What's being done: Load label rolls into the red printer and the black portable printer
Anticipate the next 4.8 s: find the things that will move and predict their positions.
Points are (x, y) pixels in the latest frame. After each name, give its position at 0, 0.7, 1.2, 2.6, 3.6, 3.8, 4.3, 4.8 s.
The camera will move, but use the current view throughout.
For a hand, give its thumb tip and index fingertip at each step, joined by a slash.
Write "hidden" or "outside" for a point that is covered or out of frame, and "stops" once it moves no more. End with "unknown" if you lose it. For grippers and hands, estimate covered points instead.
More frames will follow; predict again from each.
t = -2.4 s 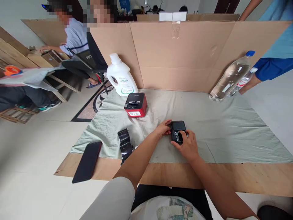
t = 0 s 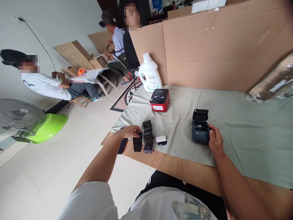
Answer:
black portable printer: (200, 129) (203, 128) (209, 129) (204, 127) (203, 127) (201, 126) (214, 113) (255, 105)
narrow black label roll: (148, 142) (152, 138) (205, 128) (200, 131) (200, 134) (199, 133) hidden hidden
left hand: (138, 137)/(140, 133) (149, 141)/(153, 139) (203, 130)/(206, 126) unknown
right hand: (212, 130)/(208, 126) (210, 130)/(208, 126) (203, 135)/(209, 124) (197, 143)/(202, 130) (194, 138)/(203, 127) (192, 137)/(201, 127) (212, 123)/(220, 112) (247, 110)/(262, 106)

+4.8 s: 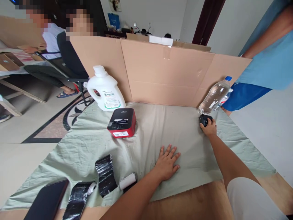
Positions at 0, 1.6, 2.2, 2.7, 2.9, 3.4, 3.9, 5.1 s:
red printer with black lid: (122, 122) (173, 137) (176, 152) stops
wide black label roll: hidden hidden hidden hidden hidden (176, 154) (175, 151) (112, 174)
left hand: (180, 167)/(180, 153) (168, 145)/(163, 136) (170, 165)/(163, 152) (165, 161)/(169, 145) (164, 161)/(169, 146) (165, 160)/(162, 135) (177, 150)/(179, 150) (121, 163)/(123, 154)
right hand: (201, 123)/(208, 119) (177, 156)/(184, 139) (187, 173)/(192, 153) (182, 167)/(181, 167) (182, 167)/(180, 166) (182, 167)/(186, 156) (188, 171)/(186, 157) (187, 169)/(185, 159)

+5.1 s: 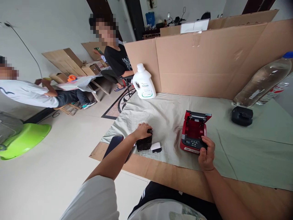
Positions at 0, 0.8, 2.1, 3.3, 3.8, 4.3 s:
red printer with black lid: (194, 134) (197, 132) (199, 133) (195, 134) (164, 103) (155, 100)
wide black label roll: hidden (183, 151) (195, 137) hidden hidden hidden
left hand: (151, 134)/(152, 129) (181, 151)/(187, 146) (189, 124)/(191, 115) (187, 139)/(182, 127) (159, 104)/(159, 100) (149, 99)/(151, 98)
right hand: (203, 148)/(202, 140) (198, 146)/(204, 138) (196, 147)/(200, 145) (191, 146)/(209, 137) (161, 112)/(170, 100) (154, 108)/(158, 99)

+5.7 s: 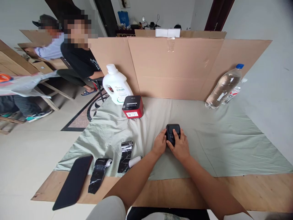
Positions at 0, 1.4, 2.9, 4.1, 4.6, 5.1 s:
narrow black label roll: hidden (173, 137) (175, 134) (178, 132) (135, 157) (128, 163)
left hand: (165, 135)/(167, 129) (167, 132)/(168, 124) (168, 132)/(169, 126) (176, 132)/(176, 128) (132, 161)/(133, 156) (128, 153)/(132, 149)
right hand: (167, 140)/(173, 130) (177, 137)/(175, 134) (180, 124)/(180, 124) (184, 131)/(180, 128) stops

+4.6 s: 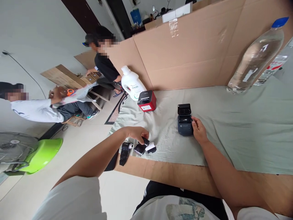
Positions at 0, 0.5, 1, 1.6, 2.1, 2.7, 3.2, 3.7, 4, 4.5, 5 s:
narrow black label roll: (145, 142) (142, 146) (132, 146) stops
white label roll with black tail: (151, 147) (151, 147) (162, 138) (180, 123) (179, 121) (187, 117) (187, 117) (187, 119) (184, 119) hidden hidden
left hand: (144, 145)/(145, 141) (143, 139)/(146, 137) (163, 142)/(163, 136) (182, 127)/(182, 120) (182, 123)/(182, 115) (184, 118)/(187, 115) (185, 119)/(187, 116) (185, 118)/(187, 119) (181, 110)/(181, 104) (180, 120)/(184, 117) (183, 128)/(184, 121)
right hand: (193, 121)/(191, 118) (193, 121)/(191, 118) (191, 123)/(190, 119) (186, 129)/(183, 126) (187, 128)/(187, 126) (185, 127)/(186, 126) (184, 128)/(184, 125) (184, 129)/(183, 126) (184, 129)/(183, 126) (191, 127)/(188, 122) (192, 126)/(188, 121)

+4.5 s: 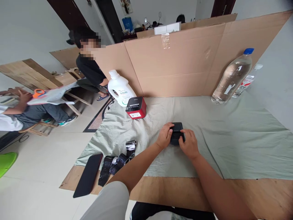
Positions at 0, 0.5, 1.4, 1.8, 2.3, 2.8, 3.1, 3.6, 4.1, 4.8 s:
black portable printer: (177, 133) (175, 134) (202, 112) (222, 108) (223, 111) stops
red printer with black lid: (136, 108) (136, 108) (136, 108) (136, 108) (136, 108) (144, 106) (175, 119) (178, 130) stops
left hand: (171, 130)/(175, 126) (175, 138)/(175, 130) (177, 147)/(179, 137) (177, 148)/(179, 139) (125, 107)/(125, 106) (134, 105)/(136, 102) (163, 123)/(161, 117) (168, 134)/(166, 127) (167, 133)/(169, 120) (166, 131)/(168, 120)
right hand: (182, 136)/(179, 131) (183, 135)/(179, 129) (199, 117)/(209, 109) (219, 112)/(230, 106) (157, 109)/(160, 102) (149, 109)/(151, 102) (176, 130)/(183, 118) (188, 136)/(189, 128) (181, 135)/(182, 131) (186, 135)/(186, 126)

